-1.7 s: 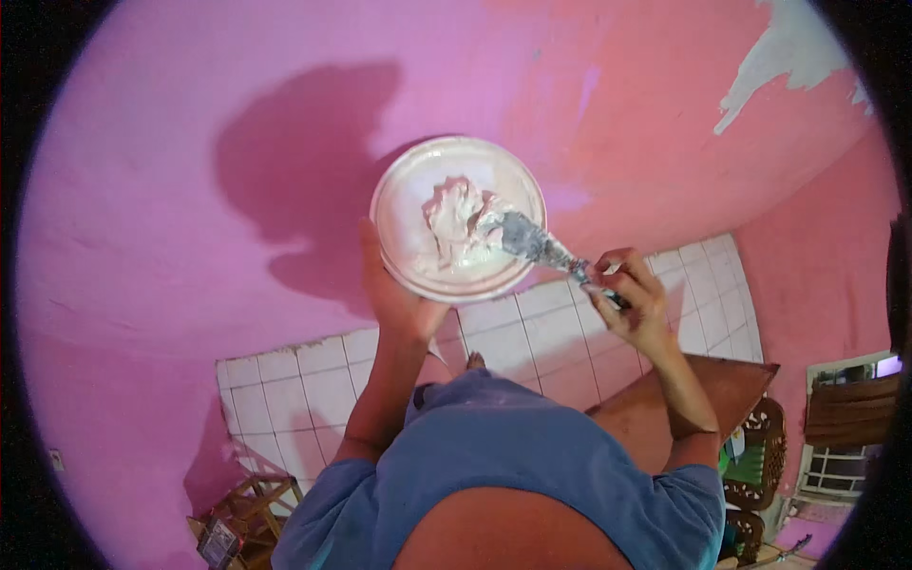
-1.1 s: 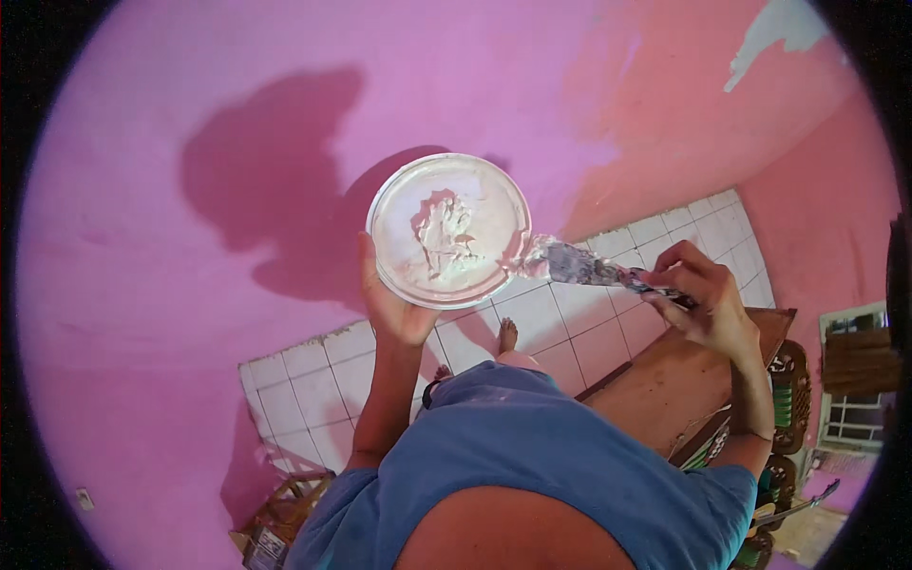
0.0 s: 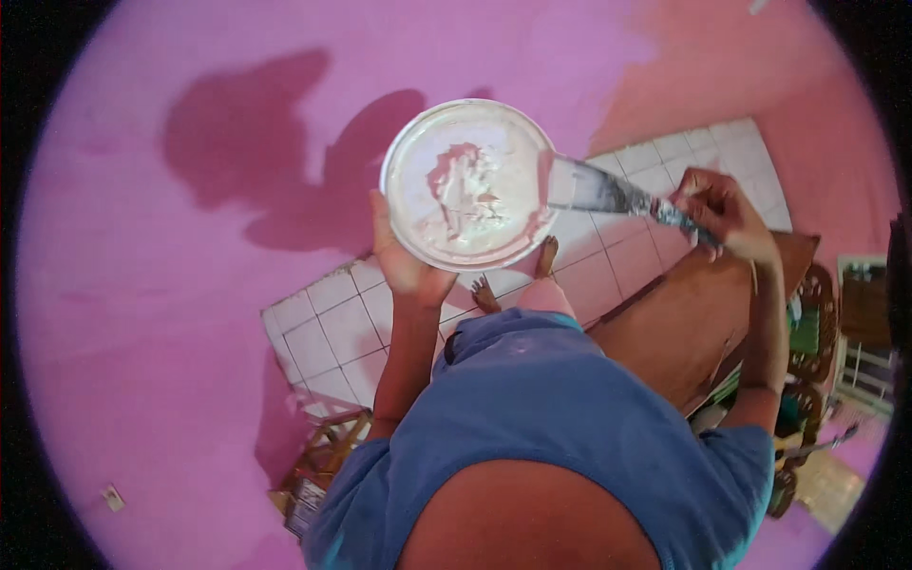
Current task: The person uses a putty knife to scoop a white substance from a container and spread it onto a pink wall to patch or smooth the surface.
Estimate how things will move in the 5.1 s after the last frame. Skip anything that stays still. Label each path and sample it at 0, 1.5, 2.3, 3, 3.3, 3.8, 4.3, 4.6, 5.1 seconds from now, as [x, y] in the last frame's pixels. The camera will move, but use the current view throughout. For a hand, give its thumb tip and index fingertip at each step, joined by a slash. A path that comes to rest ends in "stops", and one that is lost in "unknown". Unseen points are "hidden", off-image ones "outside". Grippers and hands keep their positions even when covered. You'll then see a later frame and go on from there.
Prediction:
round white plastic lid with putty: hidden [367, 108] [608, 16] [695, 44] [696, 49] [672, 29] [673, 34] [680, 23] [668, 28]
metal putty knife: [636, 202] [555, 73] [667, 69] [748, 70] [736, 51] [726, 39] [712, 40] [732, 42] [708, 31]
right hand: [676, 201]/[678, 209] [583, 53]/[617, 73] [692, 75]/[691, 89] [761, 76]/[758, 82] [756, 69]/[750, 58] [750, 56]/[741, 45] [732, 56]/[727, 45] [756, 61]/[749, 51] [729, 46]/[723, 37]

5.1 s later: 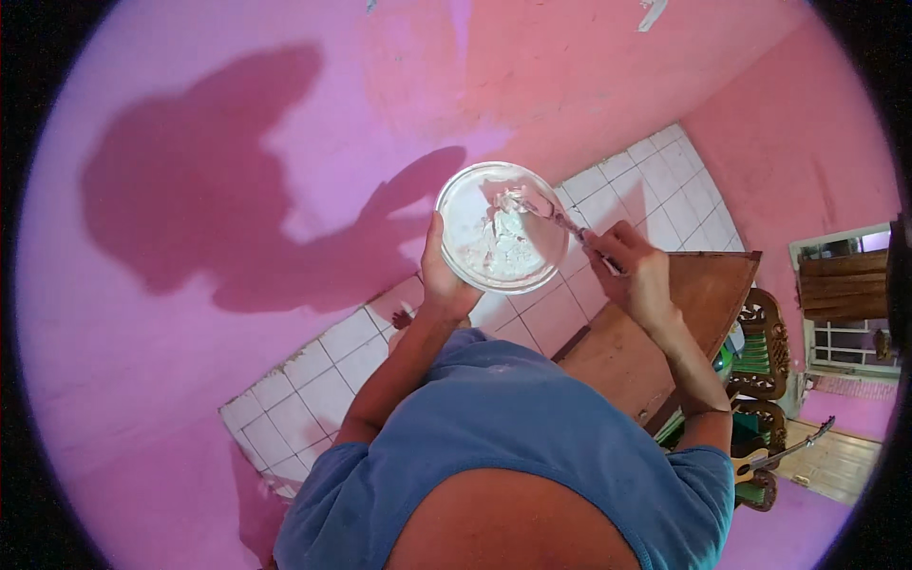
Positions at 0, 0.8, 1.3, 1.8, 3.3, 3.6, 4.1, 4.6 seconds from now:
round white plastic lid with putty: [502, 228] [518, 223] [552, 227] [551, 178] outside outside outside [205, 569]
metal putty knife: [569, 225] [584, 252] [660, 213] [616, 227] hidden hidden hidden hidden
left hand: [436, 215]/[478, 195] [459, 213]/[496, 193] [487, 214]/[524, 194] [476, 155]/[532, 135] outside unknown
right hand: [596, 254]/[593, 236] [625, 280]/[617, 267] [683, 207]/[686, 205] [649, 232]/[645, 237] unknown

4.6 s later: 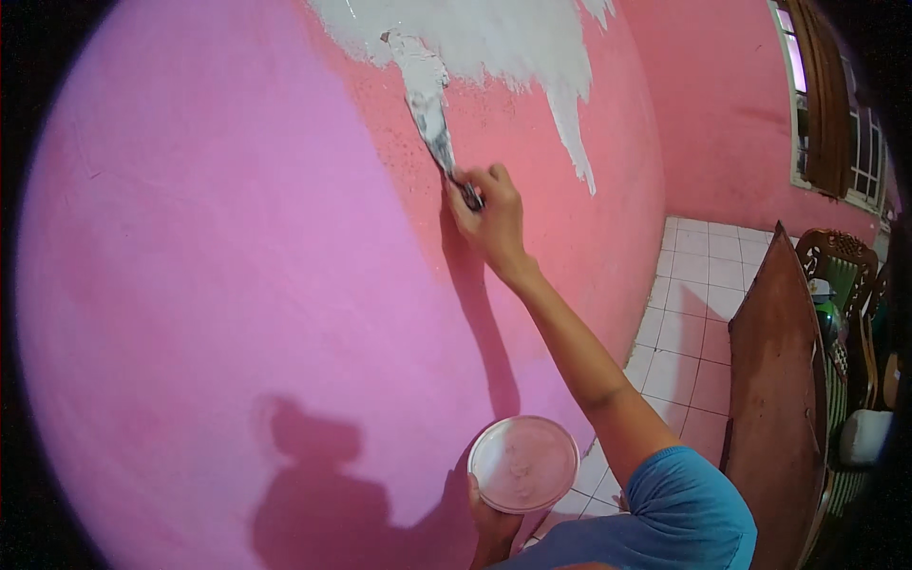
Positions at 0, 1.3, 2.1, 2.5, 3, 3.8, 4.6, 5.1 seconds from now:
round white plastic lid with putty: [523, 465] [531, 469] [492, 515] [487, 520] [475, 524] [494, 478] [546, 449] [627, 362]
metal putty knife: [443, 152] [448, 193] [423, 116] [430, 247] [412, 203] [425, 221] [540, 173] outside
left hand: [470, 476]/[501, 453] [476, 484]/[506, 458] [441, 524]/[475, 500] [433, 528]/[464, 504] [423, 530]/[457, 506] [449, 490]/[475, 463] [492, 468]/[517, 437] [584, 387]/[597, 360]
right hand: [454, 187]/[462, 176] [464, 223]/[468, 213] [439, 165]/[445, 156] [445, 277]/[452, 268] [422, 236]/[432, 225] [440, 252]/[444, 242] [565, 206]/[564, 185] [541, 11]/outside

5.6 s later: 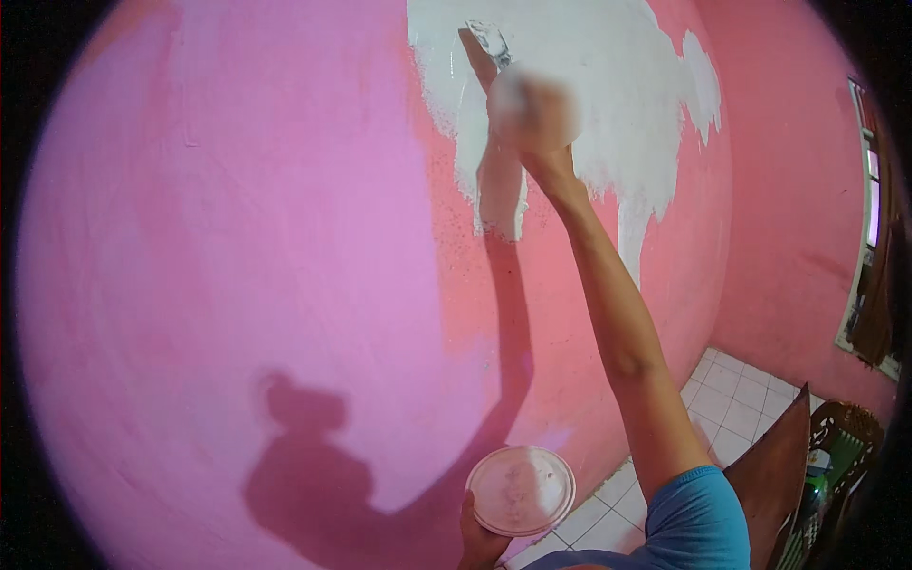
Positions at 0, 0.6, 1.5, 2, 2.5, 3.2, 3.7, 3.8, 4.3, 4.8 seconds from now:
round white plastic lid with putty: [520, 490] [499, 504] [467, 522] [420, 493] [464, 484] [506, 453] [522, 459] [545, 463] [575, 446] [599, 447]
metal putty knife: [507, 68] [397, 198] [486, 146] [436, 239] [456, 278] [478, 263] [567, 201] [555, 166] [592, 265] [601, 249]
right hand: [521, 106]/[519, 79] [403, 219]/[396, 196] [502, 180]/[503, 157] [449, 276]/[444, 257] [472, 310]/[468, 292] [490, 289]/[489, 274] [572, 246]/[573, 227] [569, 200]/[569, 181] [601, 296]/[603, 274] [613, 283]/[613, 262]

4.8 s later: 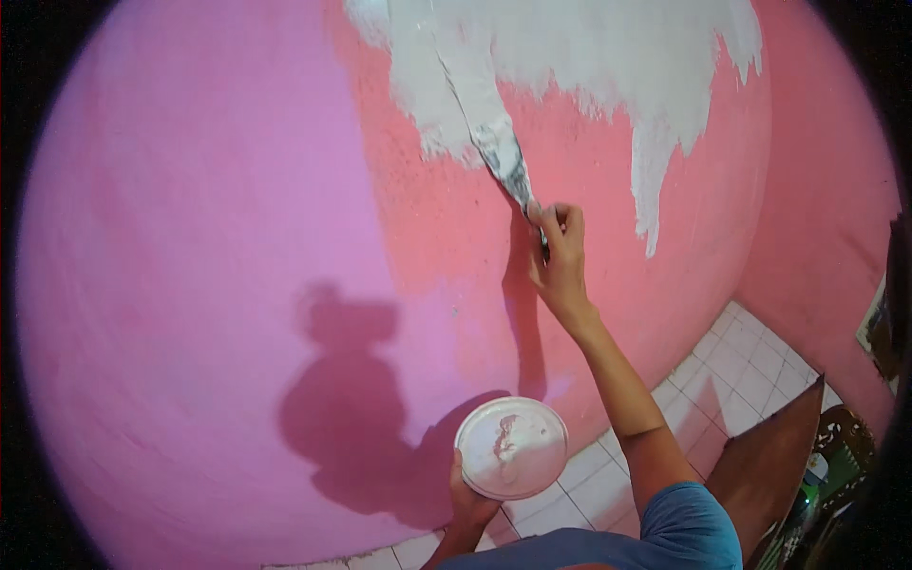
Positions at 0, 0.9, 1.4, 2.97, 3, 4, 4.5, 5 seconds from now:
round white plastic lid with putty: [512, 449] hidden hidden [529, 466] [529, 467] [455, 500] [436, 491] [391, 479]
metal putty knife: [519, 185] [549, 180] [542, 190] [527, 65] [517, 61] [433, 150] [368, 94] [390, 244]
right hand: [542, 237]/[534, 206] [566, 243]/[565, 204] [559, 239]/[555, 204] [549, 122]/[550, 86] [543, 123]/[544, 88] [467, 204]/[458, 159] [398, 154]/[381, 117] [405, 289]/[398, 271]

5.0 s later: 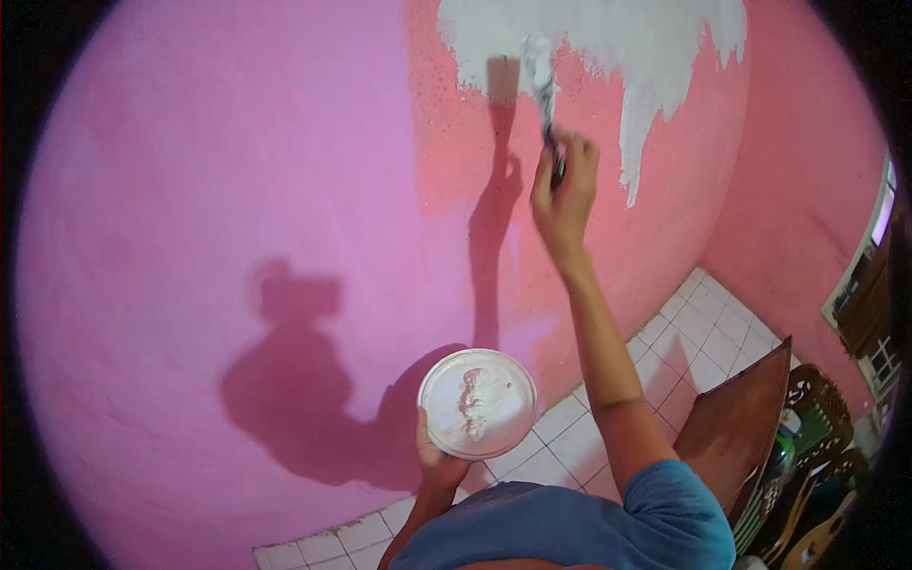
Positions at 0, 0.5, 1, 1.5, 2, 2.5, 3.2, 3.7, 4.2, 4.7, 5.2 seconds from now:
round white plastic lid with putty: [477, 403] [360, 413] [283, 436] [288, 414] [300, 397] [240, 436] [279, 430] [387, 381] [527, 329] [593, 325] [601, 330]
metal putty knife: [546, 111] [364, 190] [328, 67] [273, 217] [264, 117] [287, 91] [350, 95] [436, 147] [539, 146] [596, 85] [626, 68]
left hand: [418, 413]/[454, 390] [314, 402]/[351, 398] [253, 423]/[280, 420] [259, 403]/[285, 400] [267, 387]/[295, 384] [217, 431]/[240, 416] [247, 412]/[274, 400] [339, 374]/[375, 362] [490, 335]/[503, 322] [556, 333]/[568, 320] [565, 343]/[574, 329]
right hand: [551, 157]/[552, 137] [369, 222]/[367, 207] [333, 98]/[338, 81] [277, 244]/[275, 231] [267, 149]/[268, 134] [289, 126]/[293, 106] [345, 122]/[353, 104] [425, 185]/[432, 164] [544, 173]/[550, 151] [601, 122]/[608, 101] [636, 108]/[643, 85]

